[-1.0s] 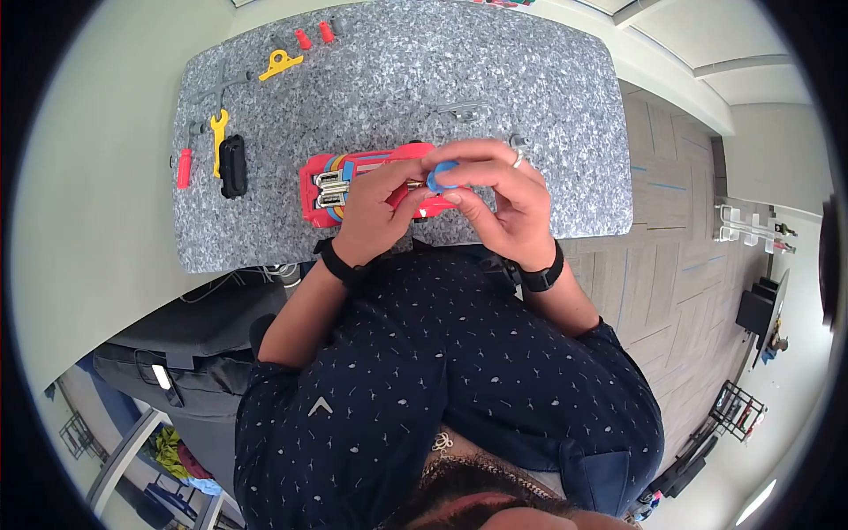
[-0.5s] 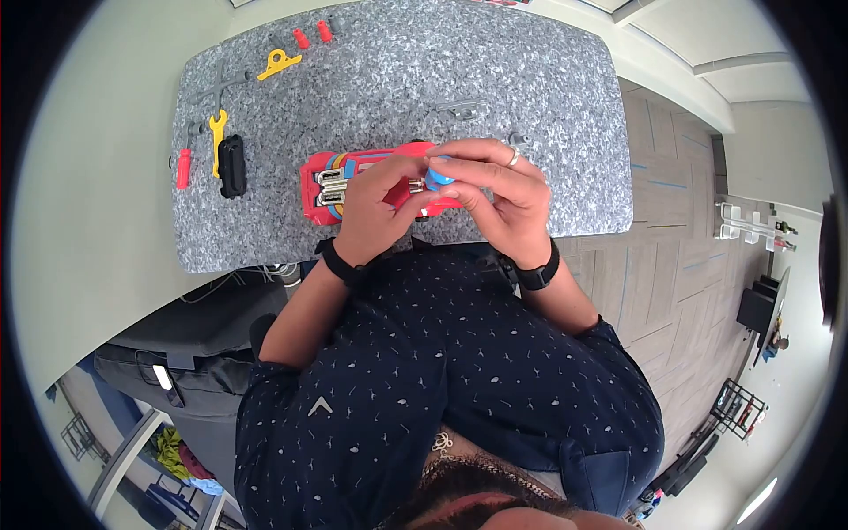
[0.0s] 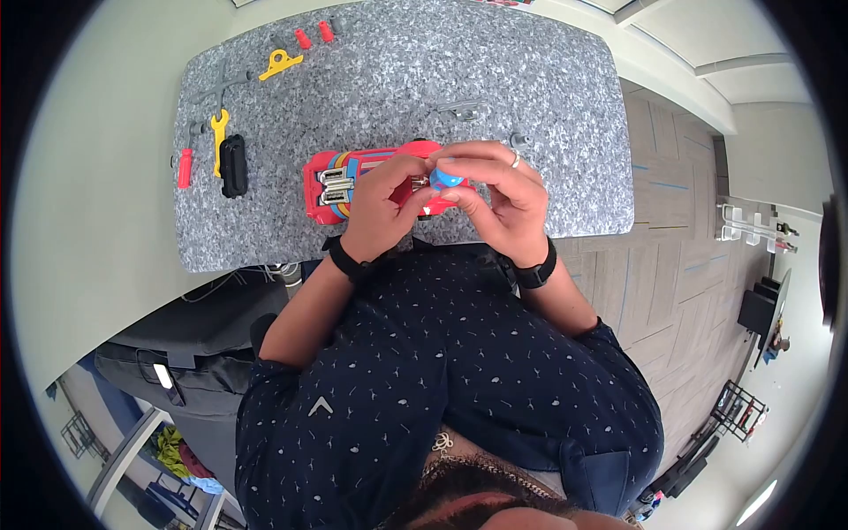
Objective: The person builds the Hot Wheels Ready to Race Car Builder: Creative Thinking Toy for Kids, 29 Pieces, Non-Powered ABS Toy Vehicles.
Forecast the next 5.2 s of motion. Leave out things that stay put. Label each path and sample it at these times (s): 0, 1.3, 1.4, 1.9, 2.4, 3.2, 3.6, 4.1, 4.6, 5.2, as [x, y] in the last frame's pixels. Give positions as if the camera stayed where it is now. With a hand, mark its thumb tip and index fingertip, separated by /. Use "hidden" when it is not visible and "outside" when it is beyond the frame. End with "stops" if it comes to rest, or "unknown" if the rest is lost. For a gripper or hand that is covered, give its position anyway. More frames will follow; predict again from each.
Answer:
red and yellow toy car: [382, 182] [326, 130] [332, 134] [344, 143] [346, 141] [343, 135] [340, 137] [340, 144] [338, 143] [345, 139]
blue-handled screwdriver: [445, 178] [480, 160] [460, 190] [436, 204] [430, 217] [432, 213] [424, 206] [453, 199] [524, 163] [443, 192]
silver bumper piece with ring: [460, 107] [438, 160] [420, 192] [398, 205] [391, 209] [401, 197] [398, 201] [399, 200] [400, 196] [408, 205]
gray plastic screw: [519, 139] [519, 139] [519, 139] [519, 139] [519, 139] [519, 139] [519, 139] [519, 139] [472, 161] [405, 195]
left hand: [434, 192]/[428, 169] [317, 176]/[328, 144] [306, 165]/[335, 144] [323, 165]/[351, 143] [317, 164]/[350, 141] [338, 171]/[342, 141] [358, 179]/[345, 144] [342, 174]/[347, 145] [338, 174]/[341, 147] [371, 185]/[355, 150]
right hand: [443, 193]/[440, 161] [452, 169]/[443, 135] [434, 198]/[416, 167] [418, 200]/[396, 186] [407, 217]/[397, 205] [418, 210]/[411, 197] [410, 203]/[402, 181] [421, 198]/[418, 167] [510, 160]/[523, 133] [414, 205]/[404, 186]

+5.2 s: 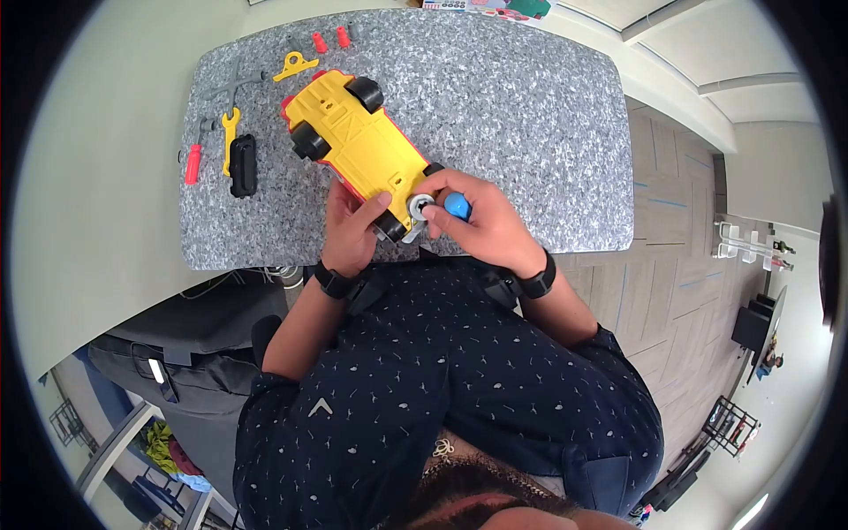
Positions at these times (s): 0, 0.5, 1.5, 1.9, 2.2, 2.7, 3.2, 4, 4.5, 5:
red and yellow toy car: [360, 147] [352, 148] [337, 147] [343, 147] [341, 143] [344, 149] [340, 145] [341, 150] [341, 94] [389, 107]
blue-handled screwdriver: [456, 205] [477, 194] [438, 210] [442, 196] [437, 204] [437, 208] [434, 200] [442, 195] [510, 170] [513, 124]
silver bumper piece with ring: [420, 216] [417, 207] [404, 204] [410, 203] [408, 201] [409, 207] [404, 203] [406, 207] hidden hidden
gray plastic screw: [421, 207] [412, 198] [397, 203] [396, 204] [388, 201] [384, 202] [383, 194] [393, 201] hidden hidden
left hand: [384, 194]/[369, 158] [375, 186]/[360, 156] [371, 187]/[342, 148] [376, 189]/[345, 149] [374, 187]/[344, 148] [374, 189]/[346, 150] [368, 184]/[341, 147] [353, 184]/[343, 155] [362, 157]/[318, 106] [361, 129]/[391, 86]
right hand: [427, 217]/[419, 197] [483, 198]/[494, 174] [425, 227]/[419, 193] [426, 213]/[434, 168] [430, 222]/[420, 188] [428, 228]/[428, 168] [438, 226]/[439, 179] [449, 215]/[472, 184] [527, 150]/[524, 123] [517, 132]/[535, 128]

